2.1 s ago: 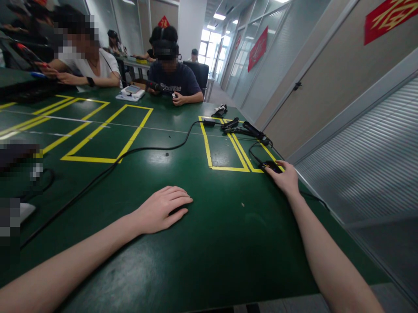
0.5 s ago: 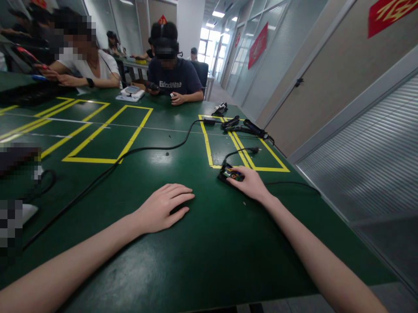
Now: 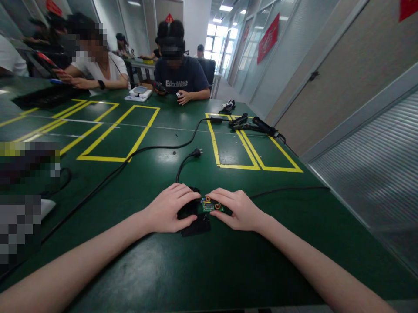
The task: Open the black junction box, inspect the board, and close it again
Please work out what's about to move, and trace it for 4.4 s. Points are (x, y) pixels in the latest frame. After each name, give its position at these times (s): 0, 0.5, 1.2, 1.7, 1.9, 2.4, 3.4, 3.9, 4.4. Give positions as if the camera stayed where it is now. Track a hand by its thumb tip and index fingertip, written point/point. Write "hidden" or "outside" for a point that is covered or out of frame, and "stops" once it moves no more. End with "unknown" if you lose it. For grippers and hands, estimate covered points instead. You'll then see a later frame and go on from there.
green circuit board with black power cord: (212, 205) (211, 207) (195, 211) (194, 205) (195, 205) (198, 218) (195, 213) stops
black junction box lid: (191, 201) (193, 201) (195, 195) (195, 191) stops
black junction box base: (196, 227) (194, 232) (194, 225) (194, 225) (194, 225) (194, 225) (195, 218) stops
left hand: (194, 215)/(202, 200) (193, 230)/(205, 204) (194, 219)/(206, 197) (194, 213)/(193, 193) (187, 201)/(184, 197) (190, 213)/(182, 219) (177, 215)/(173, 220) (182, 206)/(175, 213) (183, 204)/(188, 192)
right hand: (211, 212)/(204, 200) (213, 213)/(205, 196) (207, 212)/(211, 211) (207, 206)/(211, 205) (208, 205)/(212, 205) (218, 215)/(213, 216) (210, 206)/(213, 212) (210, 205)/(213, 210) (210, 207)/(199, 187)

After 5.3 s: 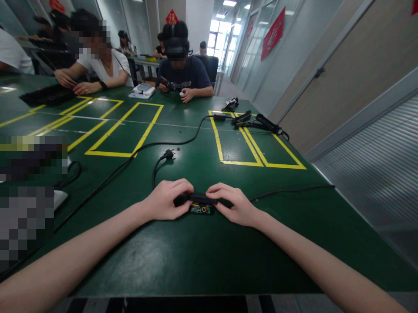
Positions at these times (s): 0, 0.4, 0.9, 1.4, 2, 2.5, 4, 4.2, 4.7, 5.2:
left hand: (189, 200)/(192, 197) (195, 215)/(193, 206) (196, 207)/(201, 199) (196, 209)/(200, 200) (197, 209)/(201, 195) (197, 208)/(196, 201) (211, 219)/(194, 205) (208, 208)/(194, 206) (206, 211)/(195, 206) (206, 211)/(199, 203)
right hand: (214, 202)/(205, 200) (210, 217)/(211, 214) (210, 211)/(217, 210) (207, 213)/(206, 208) (209, 209)/(208, 206) (206, 218)/(204, 207) (216, 206)/(203, 194) (216, 205)/(201, 194) (209, 212)/(206, 200) (207, 215)/(198, 200)

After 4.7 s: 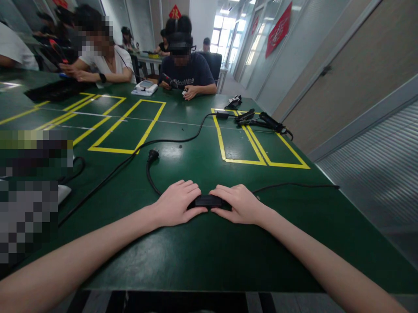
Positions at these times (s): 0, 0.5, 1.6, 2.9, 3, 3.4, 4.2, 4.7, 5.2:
green circuit board with black power cord: hidden hidden hidden hidden (294, 159) (294, 158) (229, 180) stops
black junction box lid: (208, 200) (202, 201) hidden (292, 160) (289, 159) (288, 160) (197, 189) (192, 189) (195, 173)
black junction box base: (208, 206) (201, 207) hidden (288, 163) (286, 163) (284, 164) (204, 202) (200, 203) (199, 202)
left hand: (208, 209)/(196, 203) (208, 209)/(200, 201) (204, 210)/(210, 207) (203, 210)/(210, 205) (203, 210)/(209, 206) (202, 211)/(207, 208) (205, 213)/(212, 187) (206, 212)/(206, 195) (202, 208)/(205, 175)

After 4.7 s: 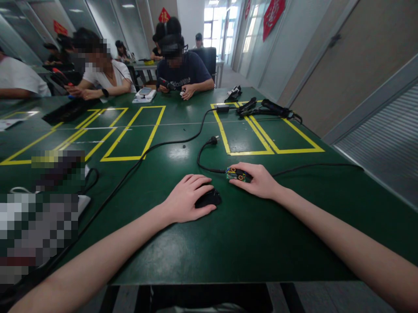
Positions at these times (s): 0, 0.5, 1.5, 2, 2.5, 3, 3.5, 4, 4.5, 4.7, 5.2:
green circuit board with black power cord: (236, 174) (234, 174) (202, 186) (202, 186) (202, 192) (202, 192) (200, 190) (202, 191) (202, 187) stops
black junction box lid: (199, 187) (200, 170) stops
black junction box base: (209, 199) (208, 199) (200, 201) (201, 199) (201, 199) (202, 197) (201, 195) (203, 196) (203, 193) stops
left hand: (216, 207)/(215, 191) (212, 204)/(211, 171) (198, 179)/(190, 184) (197, 182)/(190, 185) (191, 196)/(192, 197) (188, 199)/(191, 201) (187, 196)/(191, 195) (190, 194)/(194, 195) (190, 192)/(192, 195) (190, 191)/(190, 199) (194, 191)/(195, 175)
right hand: (228, 180)/(226, 172) (227, 179)/(225, 172) (214, 210)/(208, 205) (221, 189)/(216, 186) (228, 195)/(222, 194) (223, 199)/(216, 199) (222, 196)/(215, 193) (223, 193)/(215, 192) (223, 193)/(215, 192) (225, 194)/(212, 192) (220, 194)/(210, 172)

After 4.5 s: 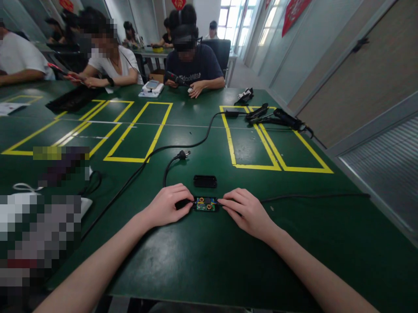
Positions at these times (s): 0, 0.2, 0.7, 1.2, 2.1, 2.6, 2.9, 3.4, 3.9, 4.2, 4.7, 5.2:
black junction box lid: (205, 181) (205, 181) (205, 181) (206, 188) (204, 198) (206, 201) (206, 201) (208, 202) (211, 202) (211, 202) hidden hidden
left hand: (192, 203)/(194, 205) (192, 202)/(191, 210) (196, 202)/(199, 185) (199, 214)/(203, 178) (199, 207)/(203, 197) (201, 209)/(205, 195) (201, 209)/(205, 195) (204, 210)/(209, 195) (213, 219)/(213, 186) (212, 219)/(214, 186) (212, 221)/(213, 187) (211, 217)/(213, 186)
right hand: (225, 206)/(217, 204) (227, 208)/(214, 204) (222, 207)/(214, 184) (212, 210)/(208, 181) (215, 211)/(209, 203) (216, 209)/(211, 204) (214, 211)/(210, 205) (211, 211)/(209, 204) (213, 199)/(210, 204) (233, 153)/(244, 181) (196, 219)/(216, 220) (201, 212)/(221, 217)

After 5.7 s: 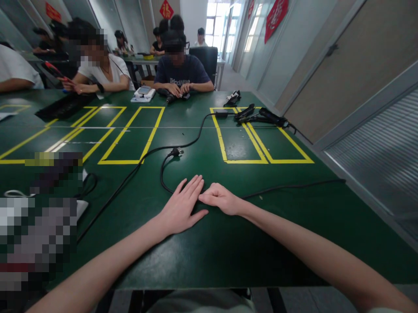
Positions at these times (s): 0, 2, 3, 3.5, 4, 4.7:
green circuit board with black power cord: hidden hidden (291, 160) (299, 155) (273, 161) (224, 184)
black junction box lid: hidden (294, 150) (295, 154) (289, 157) (267, 157) (198, 190)
black junction box base: hidden (292, 155) (288, 163) (288, 162) (265, 162) (201, 212)
left hand: (208, 211)/(208, 181) (188, 187)/(192, 171) (188, 188)/(194, 179) (188, 188)/(194, 179) (188, 188)/(194, 182) (197, 199)/(196, 195)
right hand: (198, 198)/(219, 203) (290, 151)/(303, 155) (300, 159)/(300, 156) (297, 155)/(307, 148) (261, 166)/(264, 163) (227, 189)/(221, 180)

